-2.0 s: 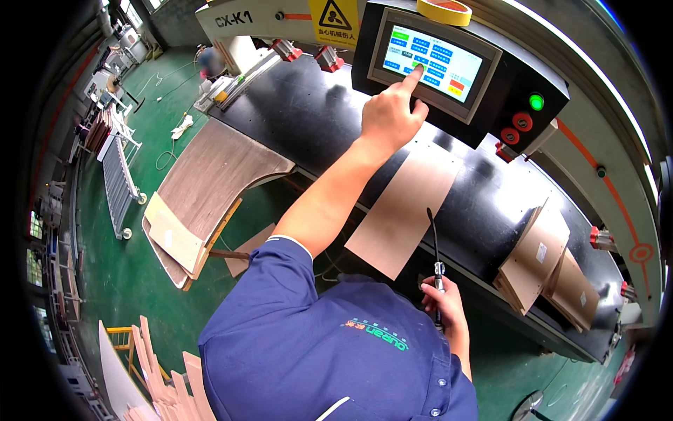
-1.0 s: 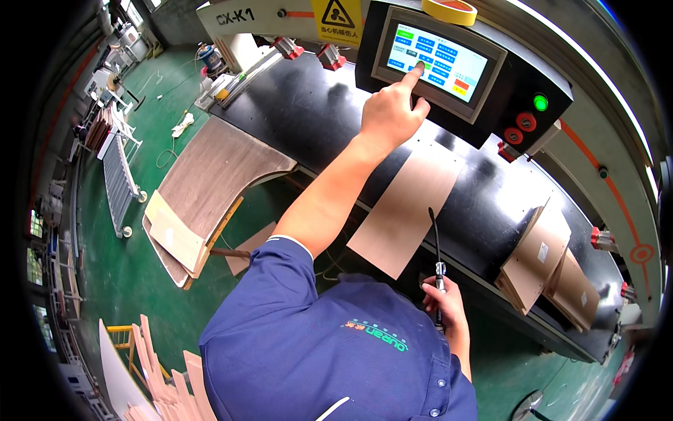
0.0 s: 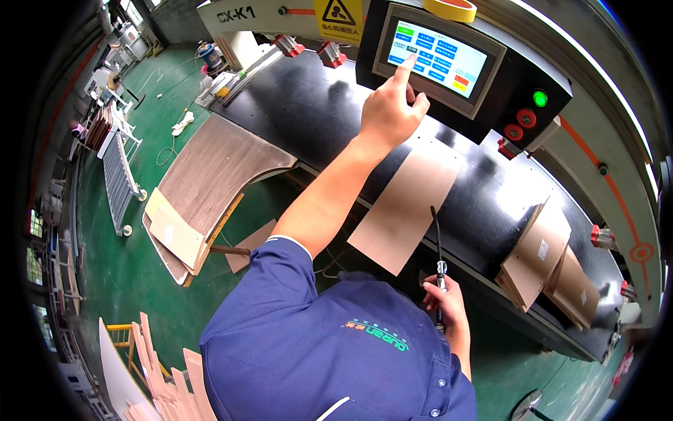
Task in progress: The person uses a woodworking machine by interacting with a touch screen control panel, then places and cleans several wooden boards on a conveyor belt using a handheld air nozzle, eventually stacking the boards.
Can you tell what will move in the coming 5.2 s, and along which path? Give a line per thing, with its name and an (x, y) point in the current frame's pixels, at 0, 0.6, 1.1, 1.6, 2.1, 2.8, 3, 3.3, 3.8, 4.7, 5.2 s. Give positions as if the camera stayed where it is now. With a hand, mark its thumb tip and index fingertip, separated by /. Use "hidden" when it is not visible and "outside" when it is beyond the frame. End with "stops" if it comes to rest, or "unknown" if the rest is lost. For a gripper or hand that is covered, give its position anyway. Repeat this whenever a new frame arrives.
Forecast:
air blow gun with black nozzle: (441, 273) (461, 280) (473, 301) (484, 311) (518, 331) (529, 316) (526, 311) (523, 308) (523, 312) (501, 317) (530, 312)
long plain wooden board: (407, 207) (410, 202) (425, 195) (440, 189) stops
drilled wooden panel with label: (536, 253) (536, 253) (536, 253) (536, 253) (537, 256) (523, 240) (519, 239) (518, 234) (511, 243) (512, 228) (523, 243)
left hand: (423, 98)/(414, 62) (396, 239)/(399, 203) unknown
right hand: (426, 285)/(426, 282) (445, 287)/(444, 290) (458, 306)/(456, 307) (470, 315)/(467, 318) (509, 328)/(504, 329) (520, 313)/(516, 314) (517, 308)/(513, 309) (513, 306)/(509, 307) (513, 309)/(509, 310) (486, 325)/(485, 326) (521, 309)/(518, 306)

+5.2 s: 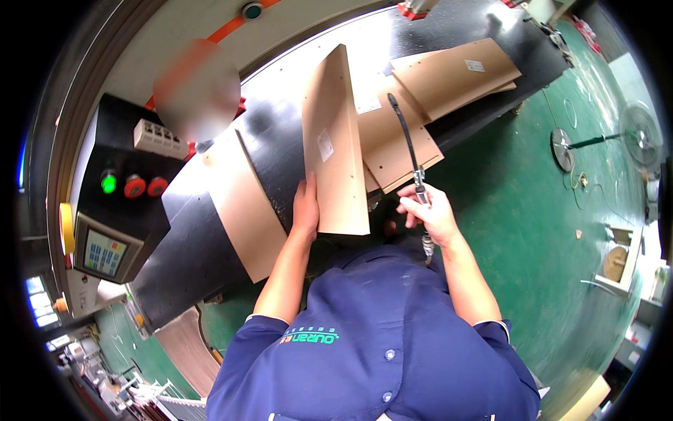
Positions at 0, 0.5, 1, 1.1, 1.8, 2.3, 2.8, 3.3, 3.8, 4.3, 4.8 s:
air blow gun with black nozzle: (420, 184) (472, 160) (504, 127) (502, 122) (497, 120) (490, 137) (421, 164) (411, 182) (416, 186) (434, 223) (435, 243)
drilled wooden panel with label: (333, 145) (424, 117) (476, 87) (477, 84) (469, 75) stops
grooved drilled wooden panel with label: (391, 132) (391, 132) (375, 132) (375, 131) (358, 135) (345, 153) (323, 163) (289, 186) (334, 163) (312, 154) (316, 155)
left hand: (311, 174)/(320, 180) (383, 139)/(371, 143) (358, 151)/(335, 150) (355, 151)/(337, 151) (324, 151)/(331, 163) (308, 165)/(320, 175) (309, 180)/(329, 189) (309, 206)/(324, 220) (291, 184)/(312, 185) (271, 176)/(285, 184) (277, 173)/(288, 181)
right hand: (403, 199)/(401, 195) (449, 169)/(450, 154) (490, 122)/(493, 116) (490, 117)/(492, 111) (484, 117)/(483, 110) (472, 138)/(472, 134) (399, 175)/(400, 167) (387, 195)/(389, 185) (391, 195)/(392, 188) (430, 246)/(426, 243) (430, 264)/(427, 260)

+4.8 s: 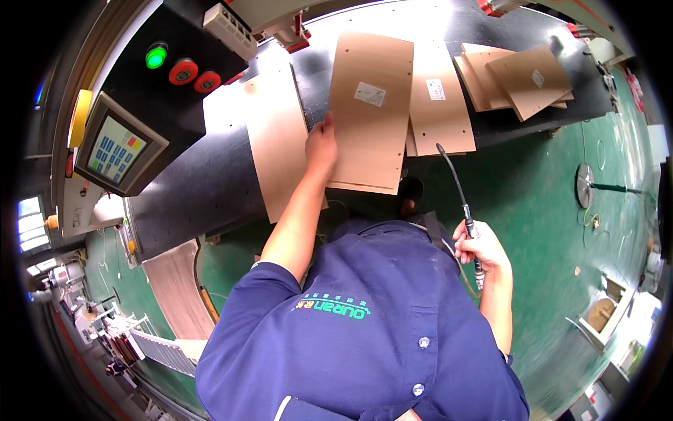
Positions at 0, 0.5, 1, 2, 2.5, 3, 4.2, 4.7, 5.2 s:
air blow gun with black nozzle: (470, 223) (453, 224) (453, 218) (464, 174) (476, 161) (542, 175) (548, 133) (489, 143) (444, 190)
grooved drilled wooden panel with label: (369, 108) (352, 118) (356, 118) (340, 121) (422, 124) (498, 119) (531, 80) stops
drilled wooden panel with label: (437, 99) (437, 99) (437, 99) (437, 99) (437, 99) (437, 99) (398, 118) (373, 129) (365, 122)
left hand: (327, 114)/(333, 128) (312, 126)/(321, 135) (316, 126)/(329, 137) (350, 150)/(357, 164) (380, 126)/(390, 138) (428, 116)/(414, 121) (363, 144)/(365, 142) (339, 146)/(344, 159) (337, 143)/(342, 155)
right hand: (461, 243)/(458, 239) (446, 245)/(446, 244) (442, 240)/(444, 238) (444, 188)/(447, 188) (462, 164)/(457, 158) (522, 179)/(526, 158) (542, 120)/(540, 125) (472, 146)/(471, 147) (436, 205)/(442, 210)

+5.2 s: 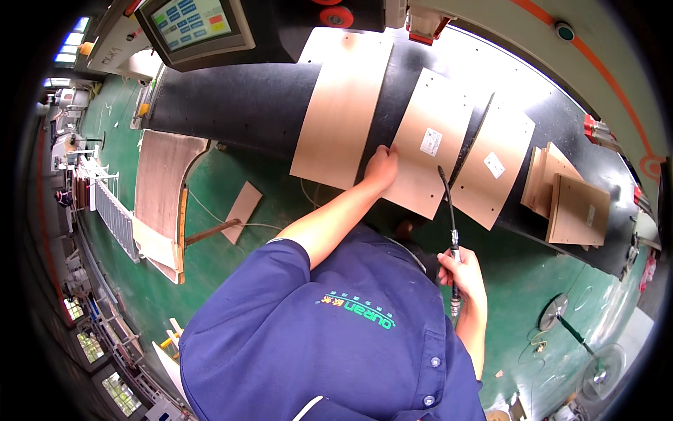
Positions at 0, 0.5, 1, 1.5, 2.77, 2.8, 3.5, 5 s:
air blow gun with black nozzle: (455, 248) (455, 218) (450, 183) (462, 172) (442, 278) (444, 279) (511, 200) (449, 136)
long plain wooden board: (341, 109) (337, 107) (342, 106) (339, 103) (338, 106) (338, 106) (341, 102) (262, 109)
drilled wooden panel with label: (429, 143) (424, 137) (422, 136) (423, 134) (407, 109) (407, 109) (407, 109) (366, 97)
drilled wooden panel with label: (493, 163) (493, 163) (493, 163) (493, 163) (495, 162) (495, 163) (493, 162) (421, 110)
left hand: (394, 143)/(389, 155) (384, 153)/(368, 130) (349, 148)/(327, 121) (355, 150)/(339, 119) (455, 184)/(468, 163) (455, 182)/(468, 163) (359, 142)/(342, 110) (378, 166)/(377, 127)
right hand: (441, 255)/(442, 263) (437, 227)/(439, 234) (433, 195)/(439, 195) (446, 180)/(461, 168) (426, 293)/(426, 288) (427, 293)/(428, 288) (492, 202)/(511, 200) (431, 149)/(454, 134)

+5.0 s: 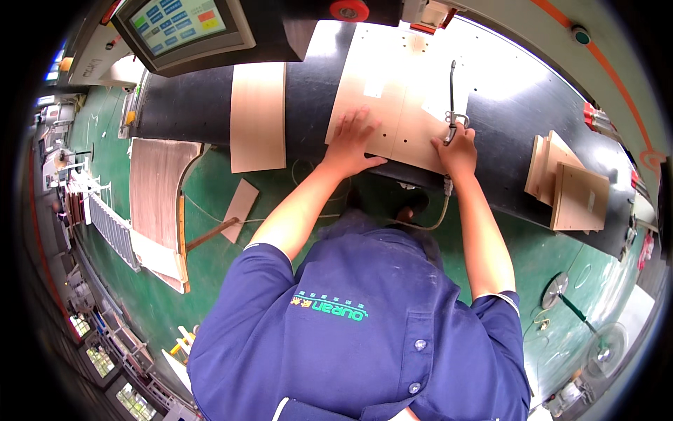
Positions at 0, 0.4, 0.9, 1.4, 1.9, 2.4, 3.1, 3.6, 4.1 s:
air blow gun with black nozzle: (452, 126) (429, 110) (430, 108) (450, 152) (461, 194) (472, 128) (446, 75) (476, 42) (457, 34)
drilled wooden panel with label: (367, 89) (344, 83) (342, 77) (341, 60) (347, 47) (345, 49) (343, 52) stops
drilled wooden panel with label: (426, 102) (404, 93) (405, 84) (404, 66) stops
left hand: (382, 160)/(380, 120) (379, 154)/(379, 120) (374, 143)/(374, 110) (372, 109)/(372, 78) (373, 95)/(374, 64) (349, 71)/(328, 45) (344, 72)/(321, 47) (317, 15)/(319, 9) (334, 12)/(330, 9)
right hand: (435, 140)/(458, 123) (416, 126)/(435, 109) (417, 121)/(434, 107) (428, 162)/(446, 149) (436, 196)/(455, 181) (446, 124)/(454, 123) (429, 82)/(435, 75) (472, 19)/(466, 22) (457, 10)/(449, 13)

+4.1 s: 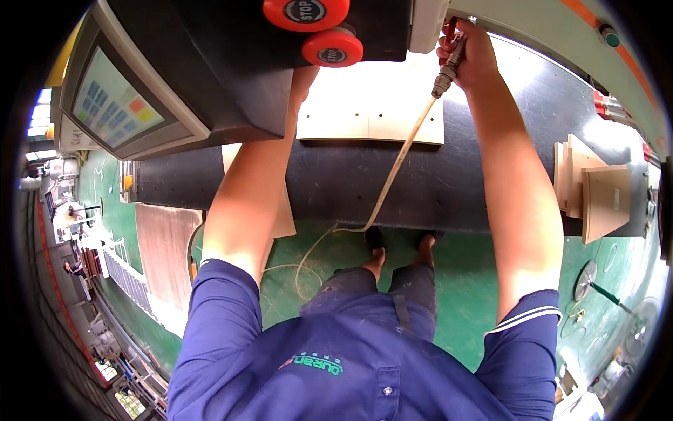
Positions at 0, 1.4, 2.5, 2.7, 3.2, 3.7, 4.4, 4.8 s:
air blow gun with black nozzle: (459, 47) (461, 191) (450, 253) (450, 248) (424, 250) (450, 253) (503, 246) (583, 171)
long plain wooden board: (268, 184) (268, 184) (268, 184) (268, 184) (268, 184) (268, 184) (268, 184) (249, 170)
left hand: (315, 46)/(310, 43) (377, 137)/(376, 109) (394, 137)/(380, 111) (391, 134)/(375, 109) (390, 137)/(376, 110) (389, 137)/(376, 111) (337, 163)/(321, 135) (266, 211)/(247, 194)
right hand: (453, 19)/(446, 24) (431, 199)/(438, 187) (432, 260)/(431, 262) (425, 249)/(431, 254) (404, 261)/(411, 270) (427, 260)/(431, 269) (490, 249)/(483, 240) (579, 168)/(555, 171)

